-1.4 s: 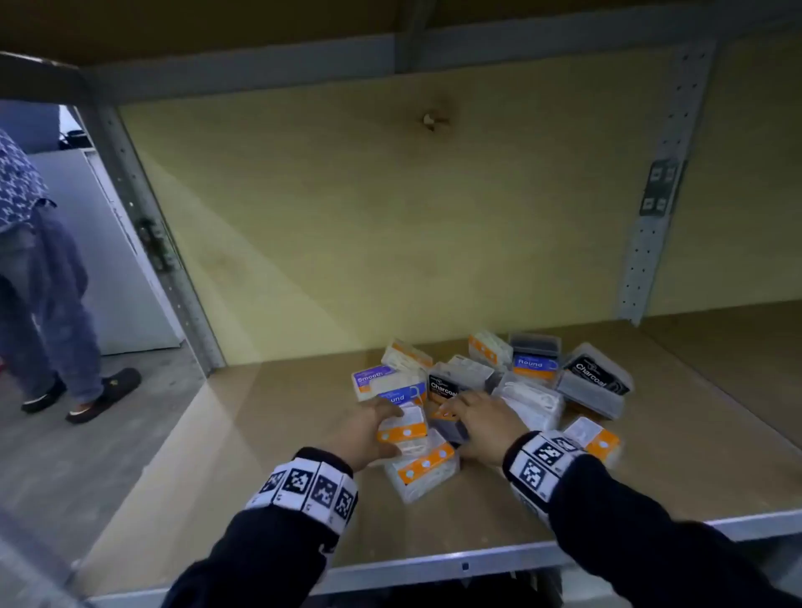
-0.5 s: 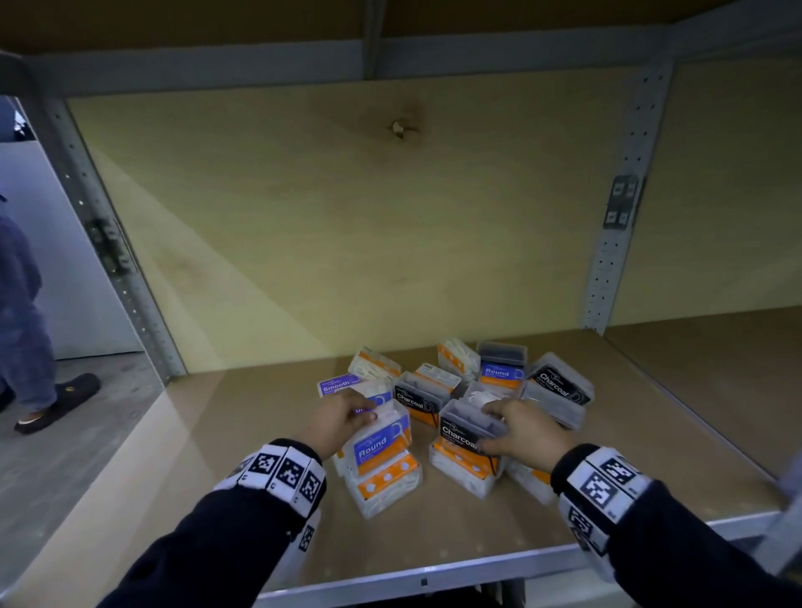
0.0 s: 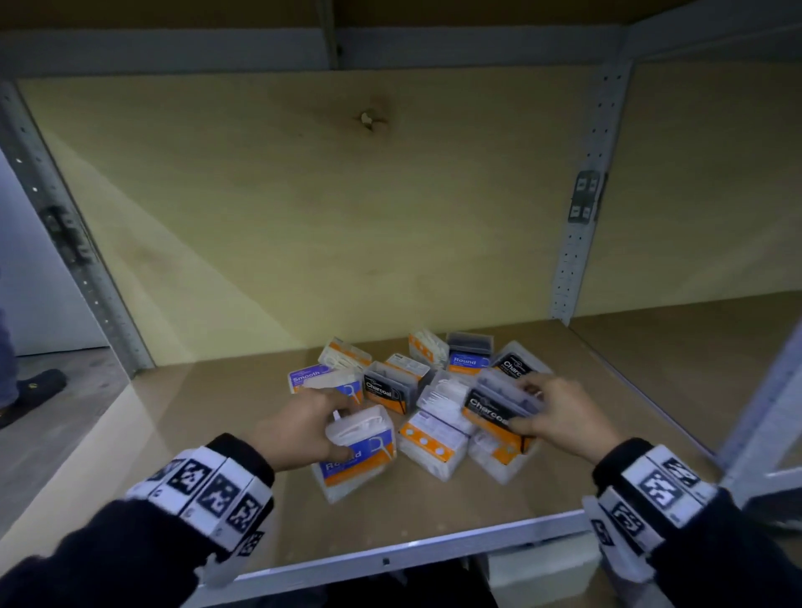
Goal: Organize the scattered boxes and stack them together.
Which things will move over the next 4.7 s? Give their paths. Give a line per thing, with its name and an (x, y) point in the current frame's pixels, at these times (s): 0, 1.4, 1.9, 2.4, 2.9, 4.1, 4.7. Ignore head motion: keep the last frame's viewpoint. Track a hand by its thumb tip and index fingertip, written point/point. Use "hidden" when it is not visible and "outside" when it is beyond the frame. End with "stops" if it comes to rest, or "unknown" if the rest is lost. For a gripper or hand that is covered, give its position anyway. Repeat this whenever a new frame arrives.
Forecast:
blue Round floss box: (357, 449) (461, 491) stops
black Charcoal floss box: (500, 412) (588, 436) stops
black Charcoal floss box: (519, 364) (520, 366) (529, 368) (567, 376) (600, 393) (581, 420) (581, 420)
purple Smooth floss box: (432, 444) (441, 442) (450, 439) (444, 431) (442, 434) (253, 510) (243, 511)
left hand: (356, 443)/(367, 406) (413, 455)/(436, 427) (422, 450)/(436, 432) (432, 412)/(439, 418) (431, 439)/(429, 423) (255, 500)/(257, 460) (259, 492)/(263, 444)
right hand: (509, 425)/(508, 396) (535, 384)/(536, 368) (539, 386)/(547, 378) (573, 385)/(581, 372) (603, 402)/(604, 387) (357, 538)/(353, 494) (359, 543)/(353, 508)

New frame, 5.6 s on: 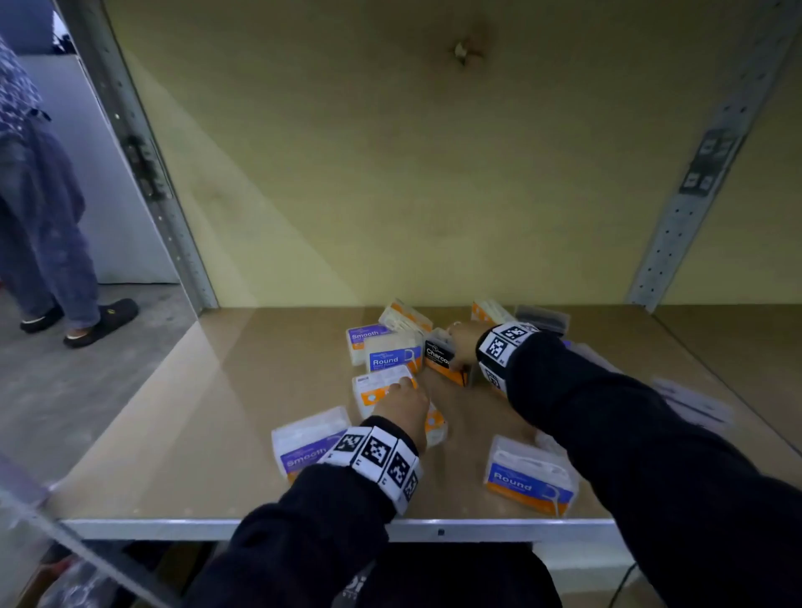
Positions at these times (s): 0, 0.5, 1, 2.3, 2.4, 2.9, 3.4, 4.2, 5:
purple Smooth floss box: (430, 422) (418, 426) (417, 438) (366, 458) stops
black Charcoal floss box: (445, 357) (458, 376) (520, 348) (697, 404) (697, 404) (697, 404) hidden hidden hidden
left hand: (415, 439)/(413, 390) (428, 410)/(411, 404) (419, 436)/(403, 426) (362, 465)/(373, 424) (360, 464)/(369, 421) (350, 404)/(360, 378) (352, 384)/(359, 367) (283, 307)/(294, 296) (381, 400)/(359, 376)
right hand: (456, 369)/(464, 358) (466, 378)/(470, 356) (540, 364)/(530, 330) (405, 508)/(411, 448) (417, 516)/(408, 453) (419, 445)/(409, 418) (414, 327)/(404, 310) (426, 329)/(413, 308) (412, 346)/(409, 332)

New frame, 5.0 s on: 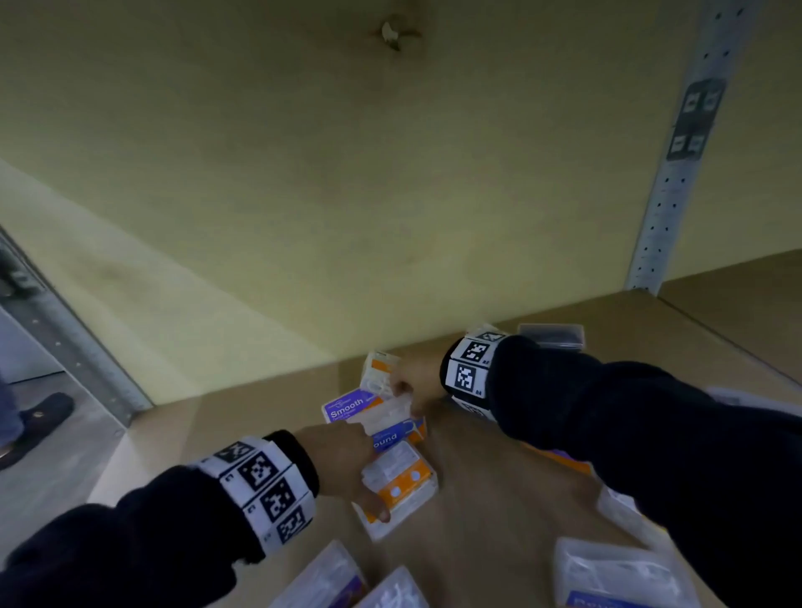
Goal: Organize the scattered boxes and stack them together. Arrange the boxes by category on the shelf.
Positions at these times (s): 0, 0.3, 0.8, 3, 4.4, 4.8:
purple Smooth floss box: (397, 486) (400, 488) (359, 472) (320, 540) stops
blue Round floss box: (391, 425) (410, 424) (419, 423) (549, 514) stops
purple Smooth floss box: (350, 407) (350, 407) (350, 407) (353, 415) (265, 514) (265, 514)
black Charcoal floss box: hidden hidden hidden (468, 407) outside outside
left hand: (389, 509)/(352, 474) (384, 518)/(376, 464) (334, 448)/(342, 428) (337, 424)/(335, 395) (735, 587)/(696, 563) (795, 583)/(748, 532)
right hand: (410, 414)/(402, 393) (432, 411)/(424, 395) (425, 423)/(416, 394) (458, 400)/(472, 397) (779, 427)/(716, 366) outside

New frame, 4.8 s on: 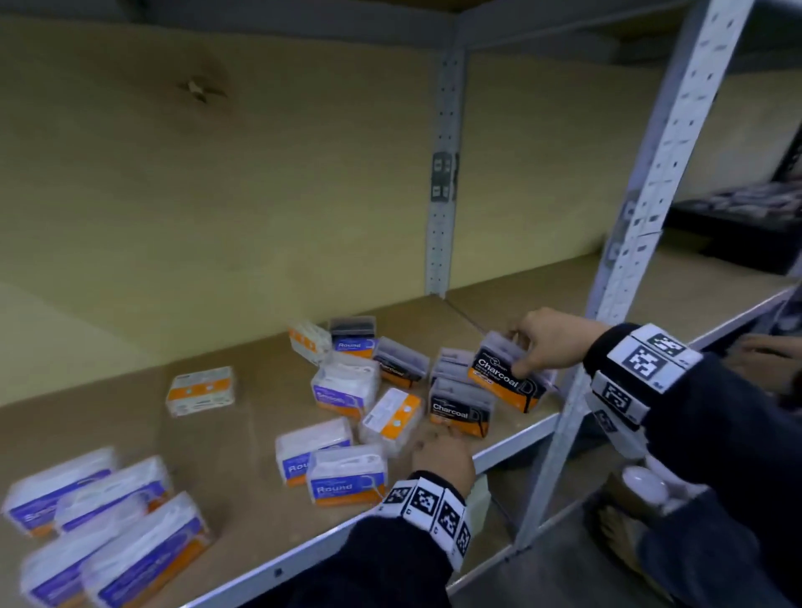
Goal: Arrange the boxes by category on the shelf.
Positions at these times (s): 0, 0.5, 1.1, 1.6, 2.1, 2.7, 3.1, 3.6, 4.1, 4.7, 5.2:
black Charcoal floss box: (508, 372) (512, 387) stops
blue Round floss box: (200, 390) (200, 390) (200, 390) (200, 390) (200, 390) (207, 382) (208, 386) (201, 369) (206, 367) (237, 388) (246, 405)
black Charcoal floss box: (352, 326) (352, 326) (352, 326) (352, 326) (352, 326) (350, 328) (360, 330) (364, 332) (392, 322) (438, 344) (438, 342)
left hand: (456, 453)/(446, 434) (457, 471)/(446, 426) (462, 462)/(447, 425) (346, 363)/(344, 362) (136, 331)/(150, 322) (206, 389)/(220, 365) (207, 403)/(226, 363) (203, 360)/(215, 351) (209, 367)/(210, 343) (244, 383)/(244, 361) (252, 400)/(247, 376)
right hand: (510, 372)/(505, 346) (497, 375)/(517, 372) (489, 368)/(511, 369) (379, 301)/(382, 295) (356, 302)/(353, 292) (365, 336)/(363, 326) (369, 334)/(370, 329) (372, 333)/(373, 326) (396, 321)/(395, 318) (414, 328)/(407, 322) (284, 520)/(279, 506)

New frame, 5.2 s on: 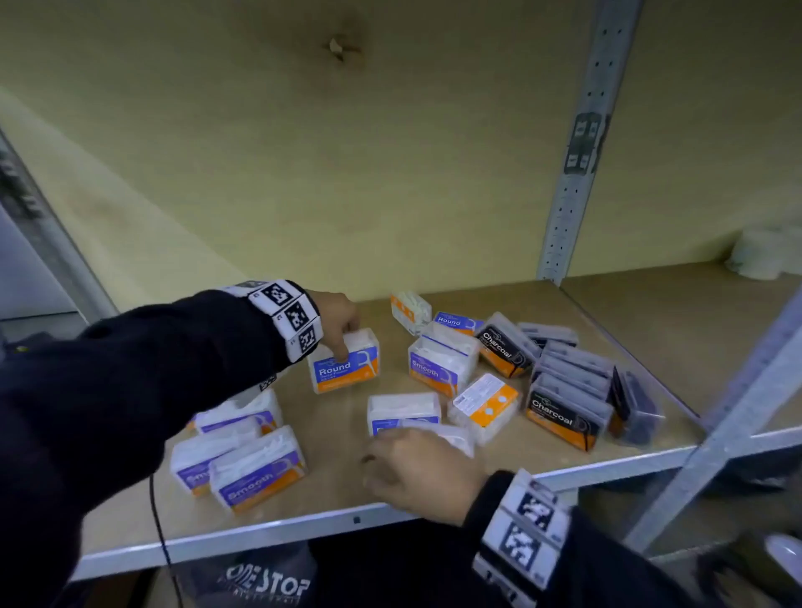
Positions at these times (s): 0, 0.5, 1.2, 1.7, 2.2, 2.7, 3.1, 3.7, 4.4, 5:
blue Round floss box: (345, 361) (346, 388) (343, 395) stops
blue Round floss box: (485, 405) (485, 405) (485, 405) (471, 415) (480, 400) (481, 397) (468, 390) (451, 389) (432, 387) (432, 387)
purple Smooth floss box: (439, 366) (439, 366) (439, 366) (439, 366) (437, 366) (436, 367) (428, 350) (308, 339) (214, 345) (224, 375)
left hand: (350, 357)/(348, 334) (344, 387)/(345, 361) (379, 355)/(384, 338) (416, 349)/(435, 330) (412, 357)/(430, 342) (422, 346)/(432, 335) (420, 350)/(419, 332) (301, 336)/(299, 314) (205, 340)/(208, 313) (201, 371)/(221, 350)
right hand: (365, 477)/(362, 463) (358, 521)/(356, 529) (420, 439)/(400, 417) (492, 416)/(472, 389) (463, 384)/(472, 383) (487, 388)/(484, 370) (479, 393)/(482, 375) (387, 386)/(375, 366) (293, 500)/(315, 451) (293, 494)/(312, 455)

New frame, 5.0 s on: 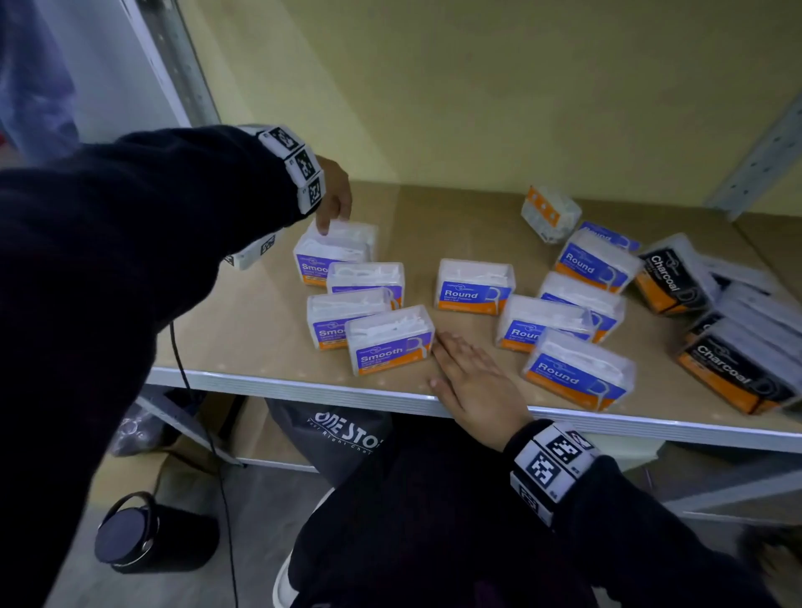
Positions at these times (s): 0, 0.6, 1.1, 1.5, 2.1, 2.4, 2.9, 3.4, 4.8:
blue Round floss box: (598, 261) (598, 261) (598, 261) (581, 267) (575, 278) (575, 278) (578, 277) (563, 274) (496, 291)
purple Smooth floss box: (550, 213) (550, 213) (550, 213) (544, 215) (517, 234) (500, 241) (491, 240) (443, 214) hidden
left hand: (328, 227)/(344, 210) (416, 216)/(426, 212) (515, 218)/(524, 219) (551, 179)/(568, 174) (548, 193)/(545, 201) (519, 201)/(532, 203) (503, 226)/(510, 212) (446, 203)/(457, 182) (579, 233)/(599, 232)
right hand: (436, 373)/(429, 339) (511, 358)/(498, 337) (668, 317)/(651, 302) (622, 267)/(619, 238) (623, 263)/(613, 248) (623, 263)/(613, 245) (618, 268)/(613, 237) (592, 264)/(587, 238) (684, 267)/(691, 232)

